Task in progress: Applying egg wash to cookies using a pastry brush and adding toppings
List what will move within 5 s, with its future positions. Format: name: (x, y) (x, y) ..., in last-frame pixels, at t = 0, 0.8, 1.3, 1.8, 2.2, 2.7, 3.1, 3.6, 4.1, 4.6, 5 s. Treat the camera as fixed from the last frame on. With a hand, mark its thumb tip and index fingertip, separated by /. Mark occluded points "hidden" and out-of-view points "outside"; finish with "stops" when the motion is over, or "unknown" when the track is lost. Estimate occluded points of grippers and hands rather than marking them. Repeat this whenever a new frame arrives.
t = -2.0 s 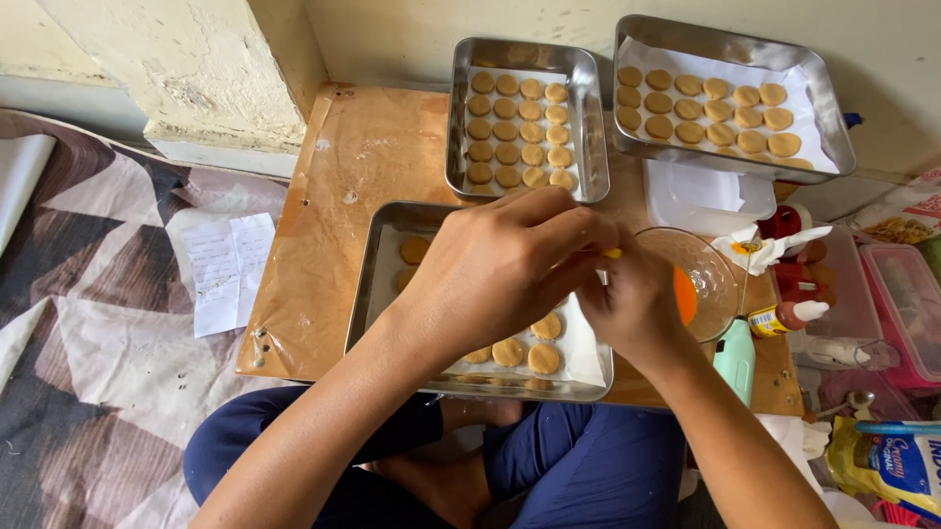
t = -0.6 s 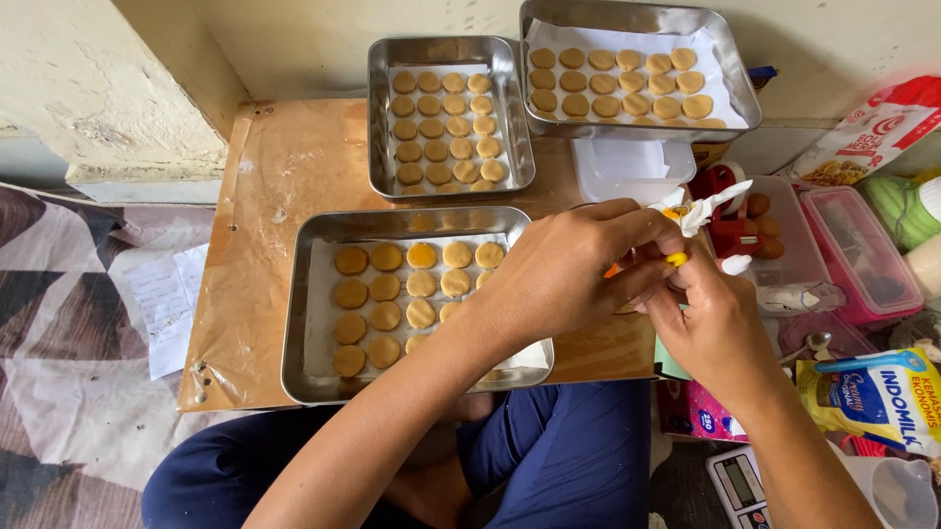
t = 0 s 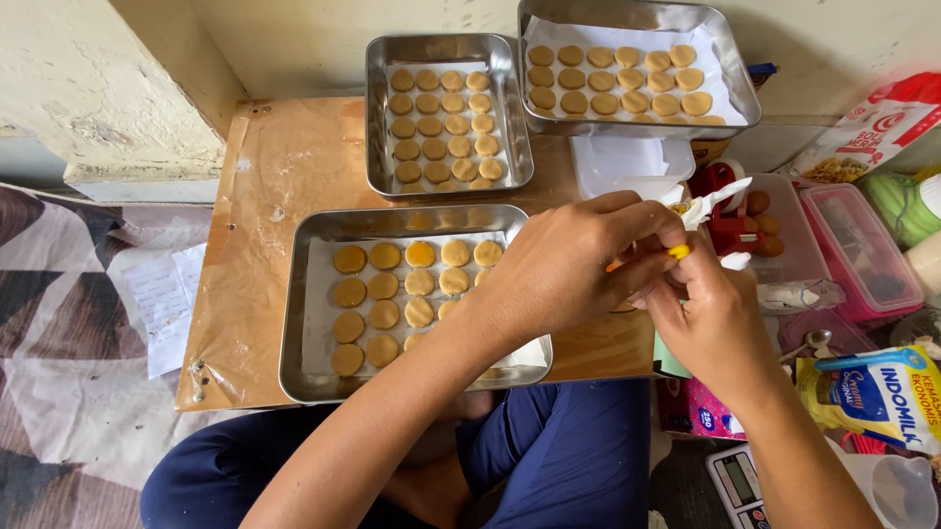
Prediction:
yellow pastry brush: (662, 256) (736, 218) (515, 273) (459, 294) (457, 296) (455, 298) (461, 297) (451, 295) (456, 303) stops
left hand: (661, 262)/(672, 241) (711, 225)/(737, 204) (550, 290)/(554, 286) (470, 353)/(483, 349) (467, 367)/(478, 365) (465, 364)/(477, 366) (474, 370)/(485, 366) (461, 358)/(470, 360) (466, 374)/(480, 373) (465, 368)/(473, 366) (462, 383)/(472, 379)
right hand: (643, 272)/(660, 254) (697, 229)/(712, 214) (551, 291)/(548, 258) (476, 334)/(469, 311) (473, 344)/(467, 324) (471, 350)/(466, 328) (471, 348)/(469, 324) (470, 342)/(462, 320) (472, 354)/(463, 332) (473, 350)/(462, 328) (467, 358)/(461, 336)

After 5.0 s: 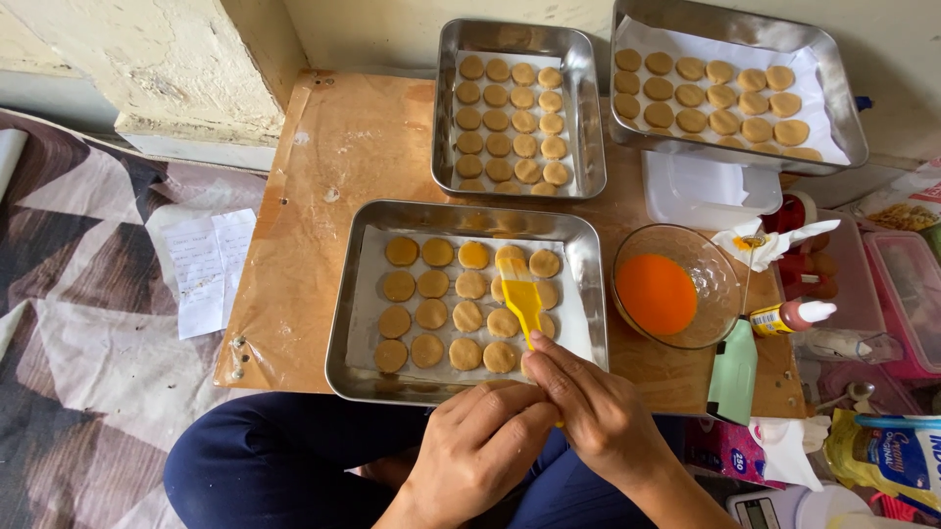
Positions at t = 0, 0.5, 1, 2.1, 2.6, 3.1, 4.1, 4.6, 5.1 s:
left hand: (543, 413)/(554, 410) (541, 409)/(551, 411) (547, 406)/(555, 405) (546, 412)/(550, 406) (542, 401)/(547, 399) (568, 412)/(580, 398) (549, 422)/(553, 407) (551, 418)/(558, 404) (562, 416)/(564, 397)
right hand: (534, 379)/(532, 356) (531, 386)/(532, 357) (539, 378)/(534, 351) (534, 374)/(529, 352) (534, 373)/(528, 346) (566, 370)/(555, 340) (534, 386)/(533, 350) (544, 376)/(535, 347) (544, 366)/(539, 340)

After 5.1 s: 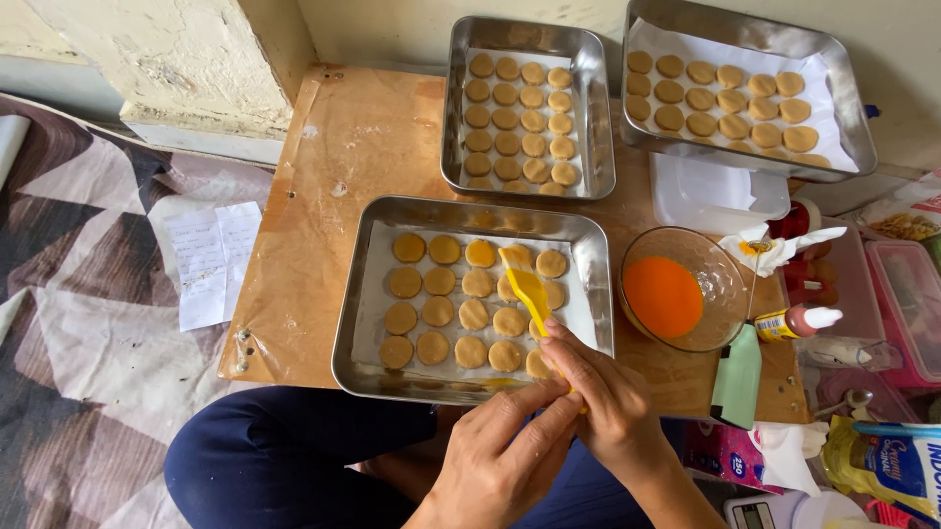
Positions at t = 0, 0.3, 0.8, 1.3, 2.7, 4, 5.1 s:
yellow pastry brush: (540, 317) (558, 320) (543, 314) (628, 330) (748, 343) (607, 346) (529, 323)
left hand: (573, 416)/(576, 398) (589, 436)/(603, 414) (574, 415)/(577, 385) (663, 485)/(689, 454) (841, 366)/(868, 349) (657, 490)/(669, 471) (554, 408)/(552, 407)
right hand: (553, 366)/(549, 339) (577, 379)/(571, 351) (558, 361)/(550, 334) (664, 393)/(646, 375) (778, 363)/(796, 327) (617, 429)/(622, 388) (543, 379)/(529, 356)

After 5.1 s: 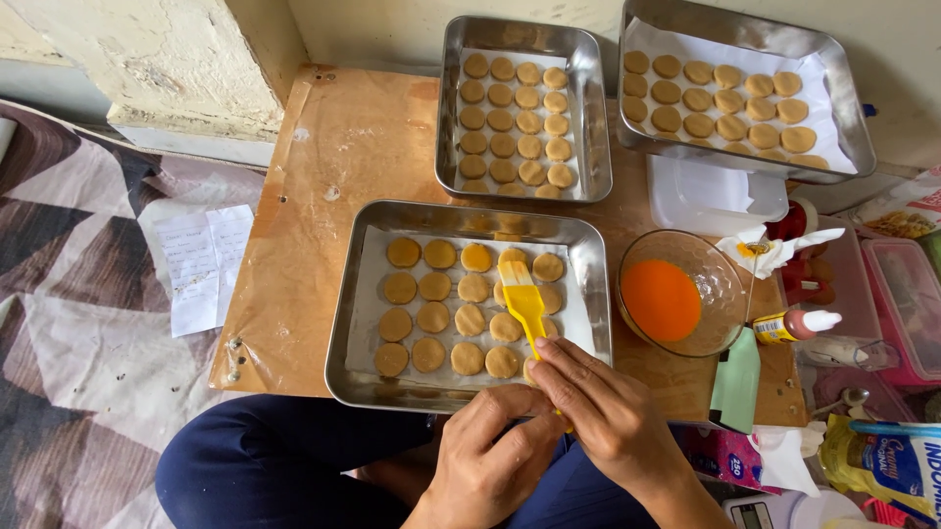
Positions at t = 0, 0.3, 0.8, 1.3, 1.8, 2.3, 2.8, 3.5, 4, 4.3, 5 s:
yellow pastry brush: (534, 329) (551, 314) (538, 323) (530, 328) (531, 316) (535, 327) (533, 313) (551, 319) (530, 328) (538, 317) (626, 263)
left hand: (560, 417)/(558, 417) (577, 415)/(577, 403) (558, 420)/(565, 409) (556, 428)/(564, 415) (559, 414)/(561, 399) (559, 434)/(565, 417) (560, 425)/(559, 395) (575, 440)/(581, 411) (559, 449)/(560, 420) (561, 439)/(566, 405) (612, 276)/(616, 257)
right hand: (548, 387)/(533, 363) (571, 368)/(554, 346) (552, 378)/(536, 355) (546, 387)/(534, 361) (546, 376)/(534, 348) (548, 386)/(537, 362) (548, 365)/(536, 342) (569, 373)/(557, 350) (548, 390)/(533, 364) (555, 370)/(542, 346) (602, 277)/(602, 260)

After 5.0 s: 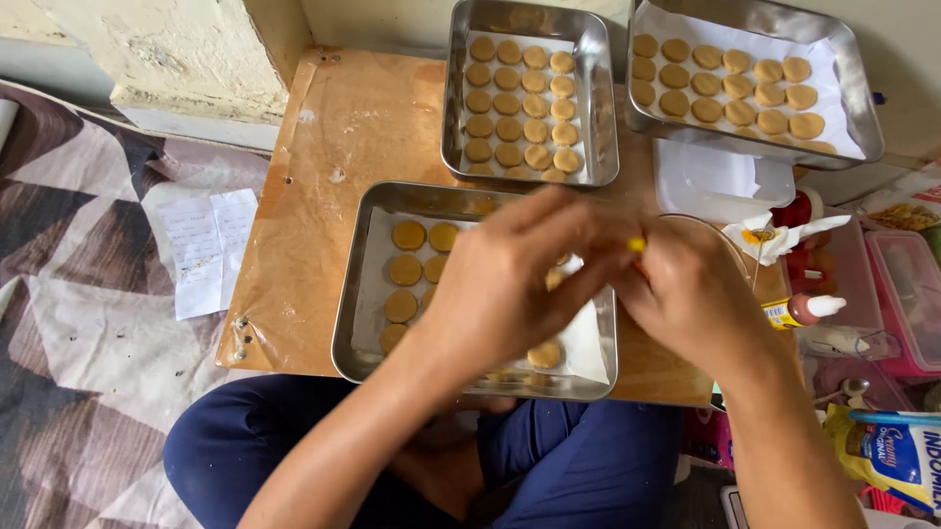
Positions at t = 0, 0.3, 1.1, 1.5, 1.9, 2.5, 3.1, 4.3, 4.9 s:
yellow pastry brush: (632, 244) (623, 169) (547, 219) (578, 211) (582, 205) (577, 201) (543, 222) (804, 210) (810, 278)
left hand: (620, 255)/(624, 235) (619, 174)/(624, 164) (582, 213)/(580, 202) (581, 216)/(579, 207) (583, 211)/(584, 200) (578, 207)/(578, 195) (585, 215)/(586, 201) (885, 203)/outside (871, 285)/(906, 266)
right hand: (608, 260)/(608, 243) (590, 203)/(604, 179) (560, 223)/(574, 211) (557, 227)/(571, 215) (559, 224)/(577, 217) (560, 217)/(575, 213) (568, 217)/(579, 211) (816, 210)/(828, 190) (792, 293)/(819, 285)

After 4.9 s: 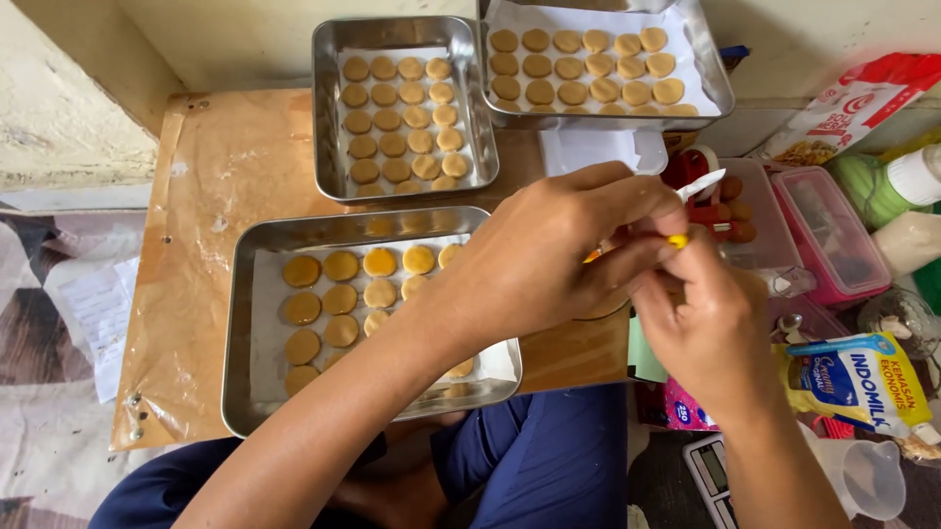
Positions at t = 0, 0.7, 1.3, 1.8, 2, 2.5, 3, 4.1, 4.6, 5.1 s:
yellow pastry brush: (625, 248) (617, 231) (632, 227) (646, 219) (600, 238) (576, 227) (503, 222) (456, 270) (459, 270) (464, 273)
left hand: (653, 249)/(673, 226) (623, 240)/(630, 223) (638, 236)/(642, 217) (641, 229)/(650, 213) (648, 233)/(656, 214) (607, 219)/(617, 203) (529, 213)/(517, 190) (442, 275)/(439, 262) stops
right hand: (630, 262)/(650, 250) (581, 257)/(611, 249) (608, 254)/(632, 249) (619, 241)/(632, 223) (632, 237)/(658, 243) (621, 219)/(645, 232) (547, 210)/(573, 225) (468, 265)/(466, 258) (470, 264)/(466, 256) (479, 264)/(471, 254)

